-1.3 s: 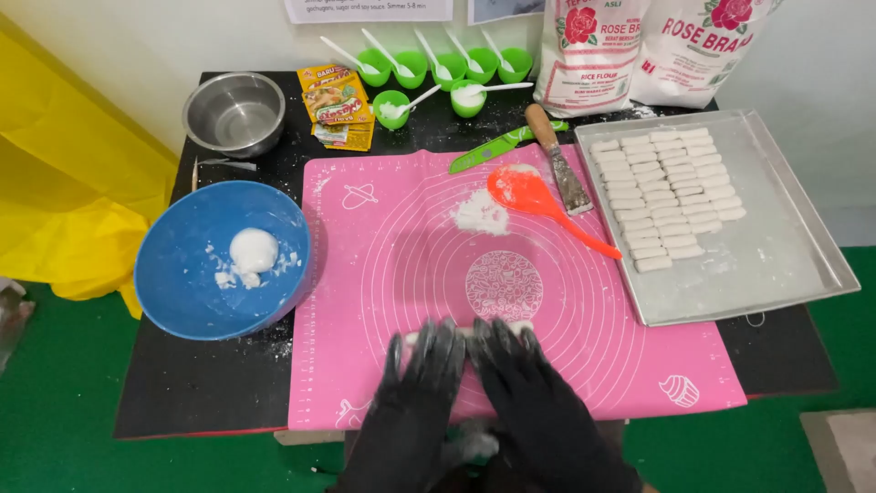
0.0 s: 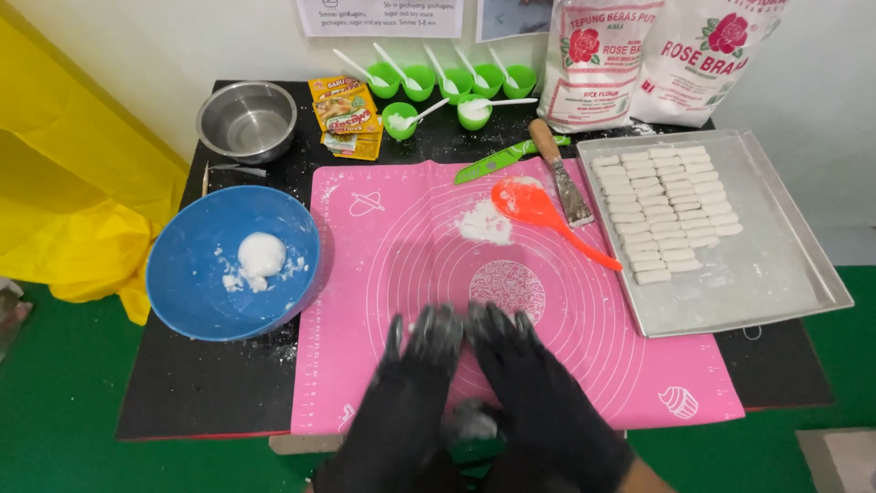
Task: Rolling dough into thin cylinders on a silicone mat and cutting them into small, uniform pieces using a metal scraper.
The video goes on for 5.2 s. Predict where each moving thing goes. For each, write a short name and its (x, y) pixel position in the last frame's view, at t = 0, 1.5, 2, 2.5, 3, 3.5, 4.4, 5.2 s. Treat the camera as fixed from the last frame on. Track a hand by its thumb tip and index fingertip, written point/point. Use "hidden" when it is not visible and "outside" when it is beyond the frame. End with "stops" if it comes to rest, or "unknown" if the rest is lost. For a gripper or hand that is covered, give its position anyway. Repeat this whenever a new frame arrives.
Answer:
white dough cylinder: (464, 326) (468, 295) (465, 290) (466, 299) (468, 308) (470, 318) (467, 282) (467, 282)
left hand: (455, 395)/(459, 326) (487, 356)/(465, 273) (491, 345)/(463, 265) (499, 363)/(465, 278) (480, 388)/(464, 313) (488, 426)/(464, 334) (489, 340)/(467, 262) (489, 348)/(464, 263)
right hand: (475, 401)/(468, 328) (469, 336)/(470, 275) (466, 322)/(462, 265) (473, 342)/(471, 279) (468, 387)/(473, 310) (468, 412)/(476, 330) (469, 319)/(470, 262) (473, 332)/(472, 267)

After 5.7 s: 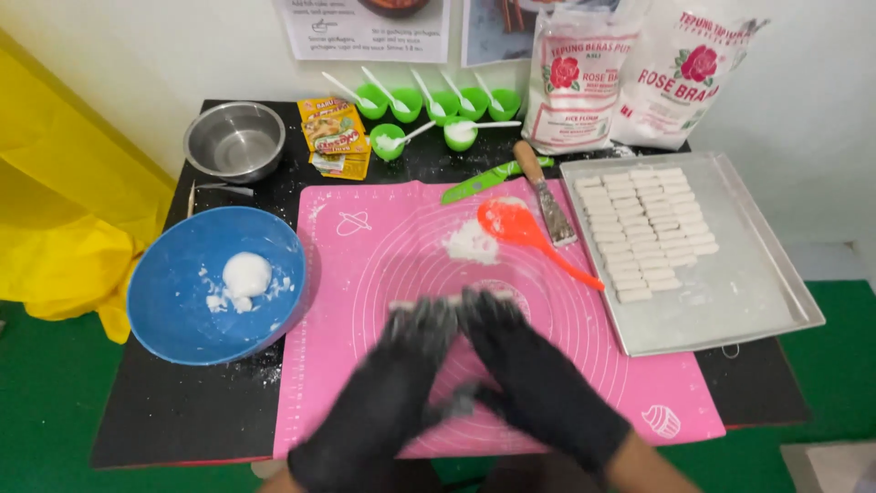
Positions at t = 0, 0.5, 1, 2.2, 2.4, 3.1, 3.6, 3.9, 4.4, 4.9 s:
white dough cylinder: (452, 300) (457, 319) (452, 307) (456, 325) (457, 329) hidden hidden hidden (451, 306) (452, 313)
left hand: (471, 388)/(455, 311) (468, 373)/(452, 300) (479, 354)/(444, 275) (479, 373)/(445, 293) (444, 420)/(449, 355) (478, 367)/(451, 288) (483, 418)/(447, 325) (480, 370)/(446, 287) (483, 351)/(445, 274) (486, 394)/(452, 299)
right hand: (467, 385)/(463, 317) (465, 360)/(462, 305) (467, 366)/(455, 283) (456, 352)/(455, 291) (455, 417)/(456, 340) (452, 361)/(452, 294) (450, 405)/(456, 329) (457, 352)/(452, 295) (448, 357)/(456, 284) (465, 376)/(460, 312)

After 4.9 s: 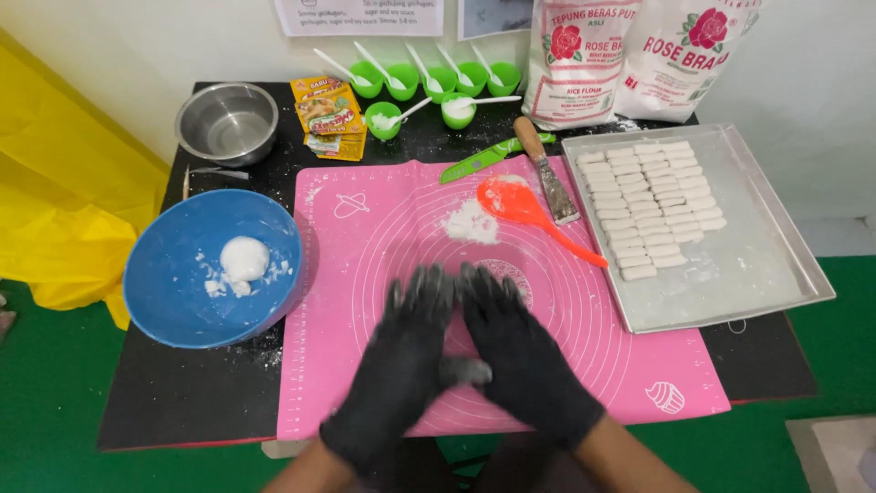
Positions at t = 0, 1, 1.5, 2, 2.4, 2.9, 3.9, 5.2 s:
white dough cylinder: (453, 293) (457, 308) (448, 293) (444, 290) (450, 307) (448, 315) (441, 293) (467, 363)
left hand: (488, 373)/(452, 279) (468, 394)/(446, 318) (475, 362)/(438, 284) (467, 340)/(427, 261) (478, 398)/(440, 311) (474, 412)/(434, 320) (459, 341)/(427, 270) (481, 456)/(456, 370)
right hand: (467, 355)/(460, 291) (458, 392)/(457, 313) (463, 346)/(448, 281) (446, 323)/(444, 266) (470, 396)/(452, 313) (470, 416)/(450, 322) (443, 335)/(436, 279) (505, 446)/(479, 362)

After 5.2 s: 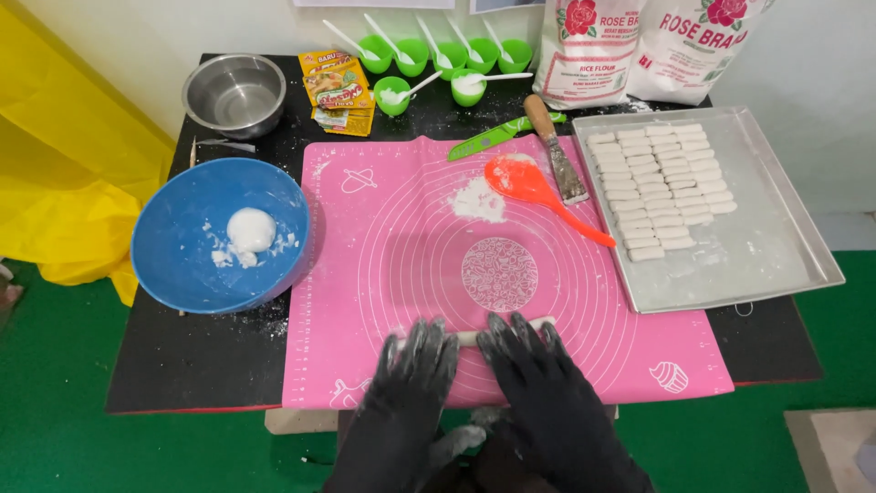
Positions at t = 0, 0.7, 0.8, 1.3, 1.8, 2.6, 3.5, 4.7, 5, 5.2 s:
white dough cylinder: (469, 338) (476, 363) (474, 368) (469, 338) (467, 311) (456, 278) (448, 232) (464, 272) (462, 274) (464, 295)
left hand: (482, 428)/(459, 343) (483, 444)/(461, 359) (490, 453)/(457, 362) (479, 383)/(450, 304) (495, 377)/(454, 287) (484, 357)/(449, 278) (476, 293)/(442, 221) (475, 333)/(451, 258) (475, 340)/(459, 270) (476, 388)/(460, 309)
right hand: (505, 421)/(482, 336) (498, 421)/(491, 345) (501, 435)/(490, 356) (475, 377)/(475, 300) (454, 346)/(467, 272) (464, 338)/(465, 276) (457, 300)/(459, 237) (475, 327)/(480, 262) (470, 328)/(467, 270) (468, 378)/(474, 305)

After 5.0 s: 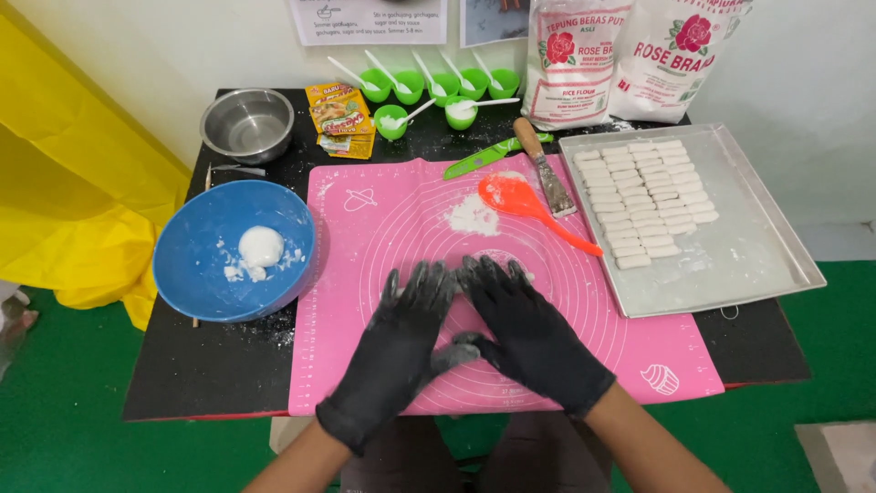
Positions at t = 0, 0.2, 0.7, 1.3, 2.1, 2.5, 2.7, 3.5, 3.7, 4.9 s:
white dough cylinder: (457, 283) (459, 302) (456, 276) (458, 268) (461, 256) (465, 246) stops
metal scraper with wooden handle: (543, 167) (543, 167) (543, 167) (543, 167) (543, 167) (543, 167) (543, 167) (543, 166) (555, 141) (509, 218)
orange plastic rice spoon: (527, 204) (527, 204) (527, 204) (527, 204) (527, 204) (527, 203) (526, 205) (526, 198) (526, 198) (474, 224)
left hand: (471, 346)/(454, 279) (473, 392)/(456, 315) (482, 319)/(447, 251) (466, 321)/(439, 247) (465, 299)/(441, 248) (444, 246)/(448, 225) (463, 240)/(469, 220) (469, 249)/(478, 221) (471, 260)/(483, 226) (449, 226)/(442, 194)
right hand: (467, 335)/(462, 280) (466, 384)/(469, 313) (459, 310)/(461, 253) (470, 305)/(472, 242) (472, 291)/(471, 233) (542, 230)/(548, 193) (536, 240)/(545, 199) (543, 169)/(547, 151) (549, 156)/(557, 140) (490, 242)/(497, 213)

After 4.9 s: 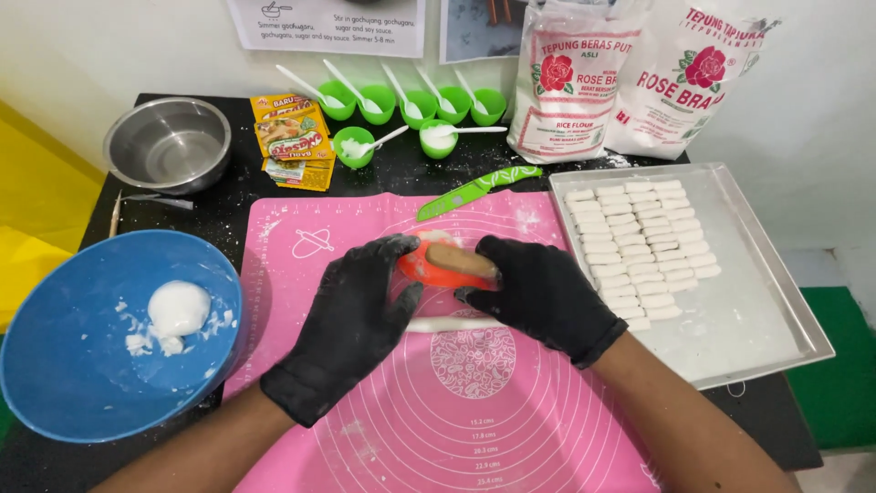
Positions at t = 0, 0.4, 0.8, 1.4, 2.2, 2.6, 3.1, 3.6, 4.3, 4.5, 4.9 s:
white dough cylinder: (422, 326) (422, 326) (422, 326) (452, 324) (464, 322) stops
metal scraper with wooden handle: (493, 271) (512, 260) (533, 226) (506, 223) (504, 240) (503, 242) (503, 243) (501, 241) (494, 251) (492, 253) (489, 259)
orange plastic rice spoon: (452, 277) (473, 224) (519, 190) (504, 194) stops
left hand: (421, 285)/(413, 246) (427, 280)/(407, 220) (435, 301)/(432, 242) (443, 330)/(454, 304) (451, 344)/(471, 320) (450, 344)/(470, 320) (453, 341)/(471, 323) (451, 341)/(469, 318) (453, 343)/(468, 320) (451, 342)/(470, 319) (453, 340)/(474, 315)
right hand: (470, 297)/(479, 260) (483, 269)/(496, 251) (516, 238)/(536, 221) (497, 220)/(508, 206) (484, 236)/(518, 248) (484, 239)/(513, 249) (482, 240)/(514, 249) (481, 241)/(509, 247) (472, 254)/(495, 253) (471, 257)/(493, 254) (466, 266)/(492, 263)

